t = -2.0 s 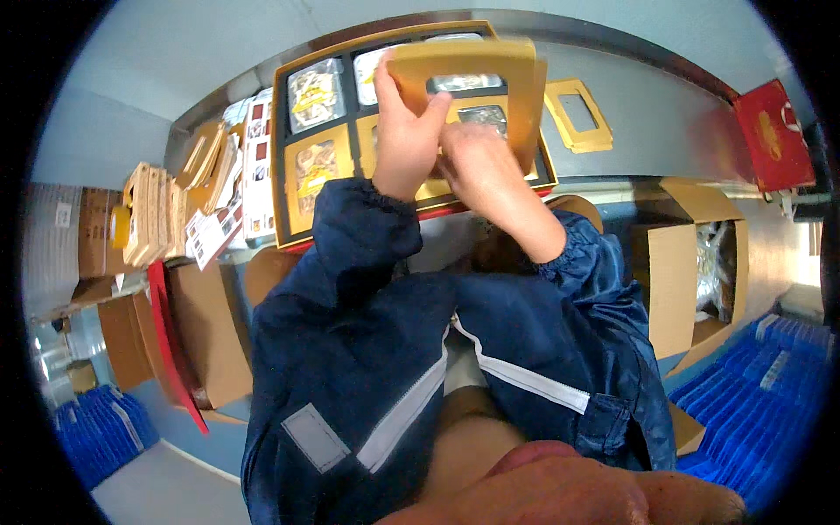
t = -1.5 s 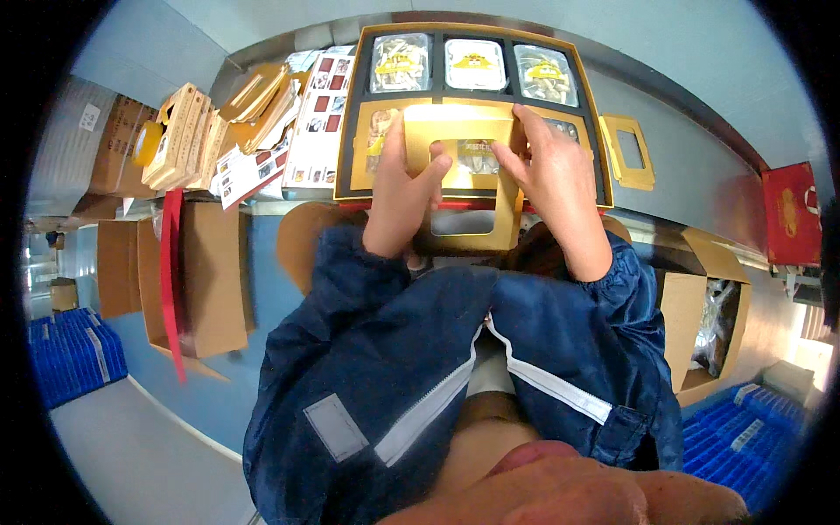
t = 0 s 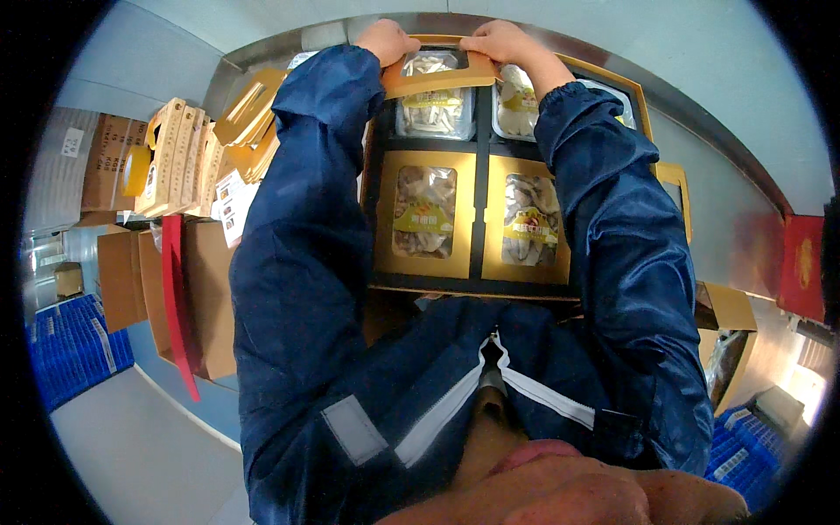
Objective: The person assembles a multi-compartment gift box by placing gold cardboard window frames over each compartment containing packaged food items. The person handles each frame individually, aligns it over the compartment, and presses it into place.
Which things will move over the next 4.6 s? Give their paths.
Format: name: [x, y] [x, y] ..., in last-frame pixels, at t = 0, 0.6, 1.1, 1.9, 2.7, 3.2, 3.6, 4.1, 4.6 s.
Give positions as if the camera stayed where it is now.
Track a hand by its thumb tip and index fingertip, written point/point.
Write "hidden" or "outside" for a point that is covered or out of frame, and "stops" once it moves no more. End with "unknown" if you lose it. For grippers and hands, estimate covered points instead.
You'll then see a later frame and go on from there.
gold cardboard window frame: [436, 66] [435, 75] stops
left hand: [419, 45]/[402, 45] [418, 50]/[403, 47] [413, 52]/[406, 51] [396, 130]/[406, 96] [393, 126]/[398, 120] [398, 130]/[405, 119] [409, 130]/[419, 117] [401, 138]/[402, 124] [406, 128]/[396, 123]
right hand: [454, 45]/[470, 48] [456, 51]/[474, 49] [459, 52]/[471, 49] [455, 50]/[471, 45] [473, 119]/[471, 101] [471, 121]/[471, 114] [471, 127]/[462, 117] [472, 121]/[469, 116] [477, 117]/[475, 113]

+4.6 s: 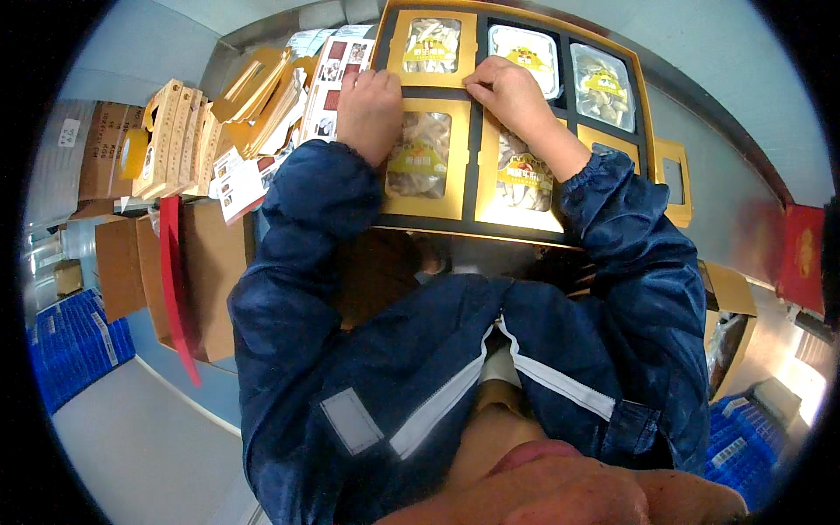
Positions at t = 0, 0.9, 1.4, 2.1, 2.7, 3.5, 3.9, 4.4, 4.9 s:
gold cardboard window frame: [673, 181] [673, 181] [673, 181] [670, 182] [671, 178] [597, 219] [561, 266] [552, 256] [545, 151]
left hand: [403, 96]/[393, 91] [424, 121]/[406, 79] [453, 126]/[422, 75] [387, 109]/[371, 70] [522, 168]/[525, 127] [542, 169]/[539, 106] [530, 211]/[516, 162] [515, 212]/[503, 167] [506, 76]/[494, 53]
right hand: [473, 85]/[472, 81] [498, 116]/[473, 86] [488, 52]/[475, 30] [676, 186]/[681, 188] [642, 183]/[654, 186] [539, 255]/[545, 242] [577, 216]/[614, 185] [571, 215]/[591, 184] [558, 89]/[569, 76]

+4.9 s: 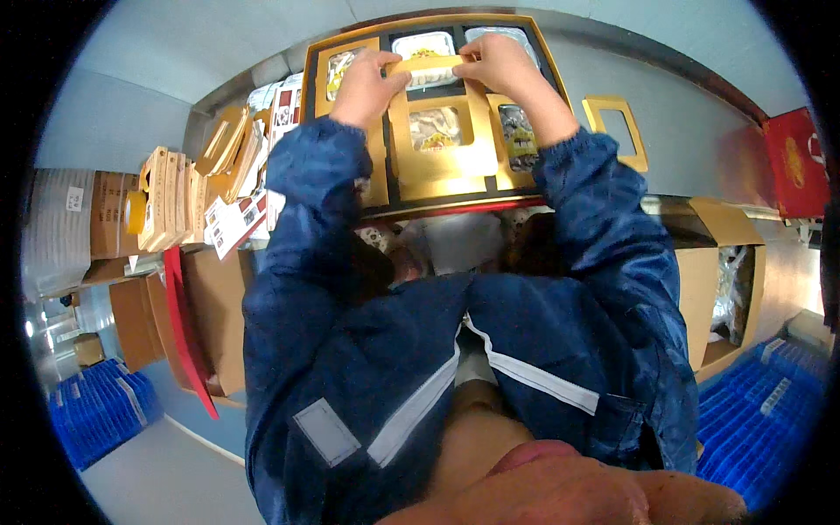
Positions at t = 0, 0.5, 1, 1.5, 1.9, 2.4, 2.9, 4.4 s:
gold cardboard window frame: [438, 121] [428, 52] [426, 54] [426, 53] [427, 50] [423, 50] stops
left hand: [407, 75]/[395, 60] [411, 41]/[402, 42] [402, 41]/[394, 36] [405, 41]/[398, 38] [404, 86]/[395, 78] [403, 97]/[398, 71] [406, 95]/[405, 77] [400, 96]/[404, 87]
right hand: [459, 71]/[468, 56] [446, 39]/[457, 37] [443, 36]/[455, 30] [451, 60]/[470, 58] [459, 56]/[463, 60] [445, 63]/[465, 55] [464, 87]/[461, 68] [470, 90]/[466, 87]

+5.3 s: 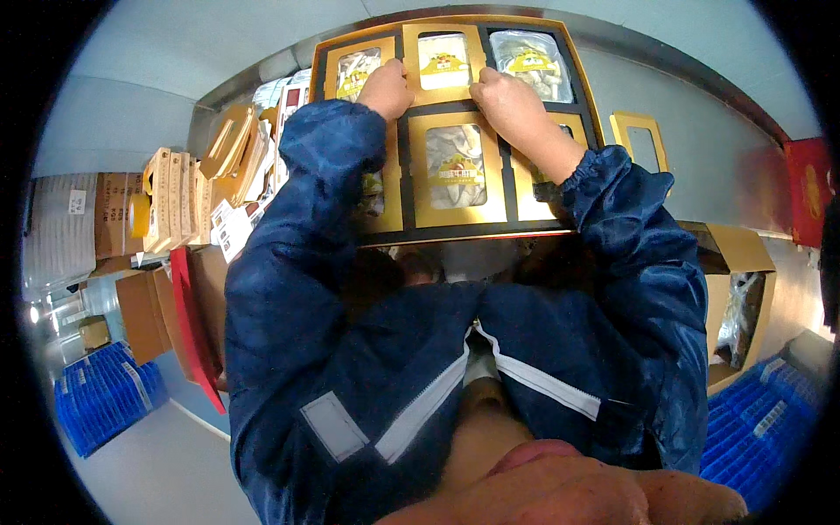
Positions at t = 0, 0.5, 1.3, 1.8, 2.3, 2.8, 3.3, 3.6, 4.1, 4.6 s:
gold cardboard window frame: [444, 62] [443, 63] [446, 65] [446, 72] [445, 77] [436, 84] stops
left hand: [409, 95]/[400, 75] [421, 91]/[415, 74] [418, 30]/[420, 22] [418, 26]/[421, 27] [414, 34]/[416, 35] [407, 43]/[413, 42] [415, 65]/[408, 46] [415, 81]/[398, 56] [425, 81]/[405, 51] [432, 100]/[416, 70]
right hand: [487, 99]/[484, 97] [483, 94]/[482, 89] [484, 71]/[490, 57] [463, 28]/[468, 31] [461, 28]/[463, 31] [449, 37]/[443, 37] [457, 50]/[447, 38] [456, 52]/[450, 45] [456, 51]/[460, 43] [439, 60]/[435, 58]

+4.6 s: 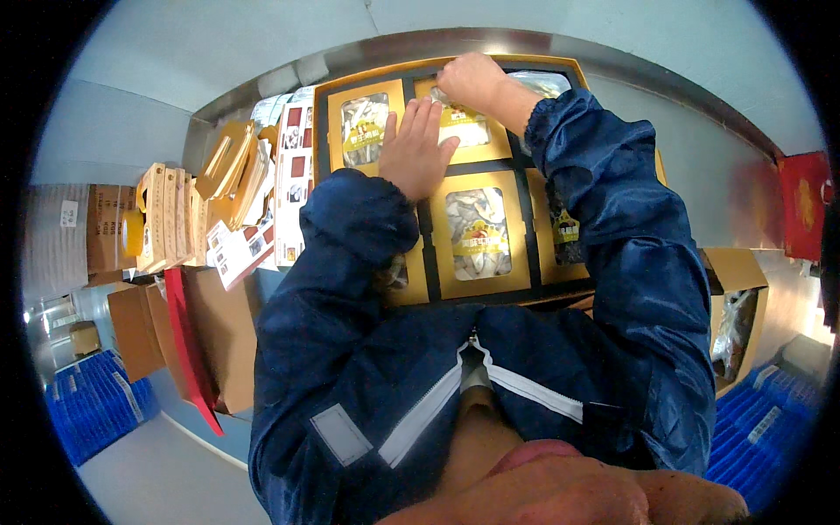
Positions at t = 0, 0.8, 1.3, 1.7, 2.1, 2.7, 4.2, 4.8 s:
gold cardboard window frame: [457, 121] [459, 118] [460, 117] [459, 116] [461, 117] [475, 129] stops
gold cardboard window frame: [660, 168] [660, 168] [660, 168] [660, 168] [660, 168] [660, 168] [643, 185] [652, 206]
left hand: [452, 140]/[436, 104] [455, 142]/[439, 105] [454, 141]/[433, 103] [458, 141]/[435, 103] [457, 142]/[436, 103] [439, 123]/[427, 90] [650, 518]/[671, 506] [664, 279]/[643, 204]
right hand: [460, 91]/[456, 87] [461, 85]/[466, 79] [473, 81]/[475, 75] [471, 88]/[470, 86] [474, 89]/[472, 86] [489, 135]/[498, 97] [662, 198]/[670, 195] [675, 219]/[686, 194]

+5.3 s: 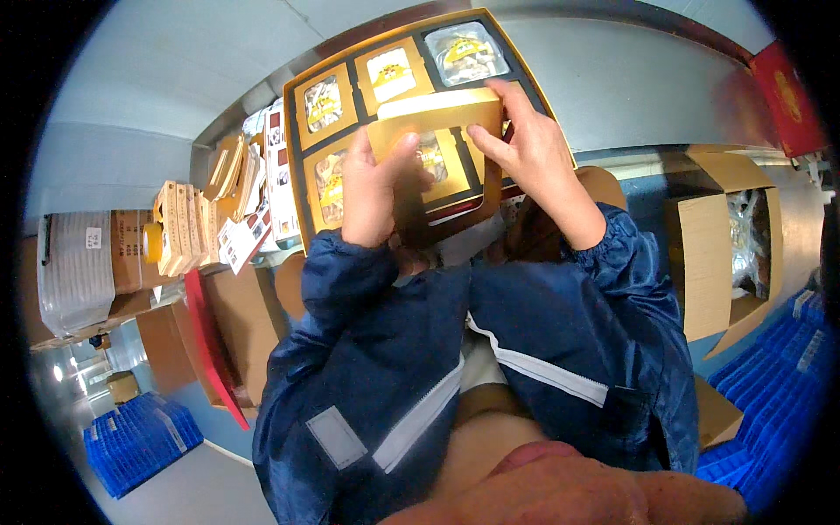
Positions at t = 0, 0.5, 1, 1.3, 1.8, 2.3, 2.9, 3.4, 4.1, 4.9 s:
gold cardboard window frame: [444, 167] [451, 188] [467, 170] [473, 183] [472, 189] [468, 50] [469, 57] [468, 57] [459, 53] [458, 48]
left hand: [414, 137]/[402, 124] [419, 169]/[401, 135] [430, 149]/[414, 119] [438, 160]/[420, 124] [439, 153]/[430, 127] [437, 32]/[430, 33] [438, 37]/[429, 35] [437, 38]/[433, 36] [435, 34]/[428, 35] [452, 85]/[444, 64]
right hand: [475, 129]/[500, 79] [468, 154]/[478, 103] [490, 136]/[498, 100] [496, 143]/[500, 107] [500, 143]/[505, 120] [474, 26]/[481, 20] [475, 29]/[476, 20] [481, 35]/[482, 36] stops

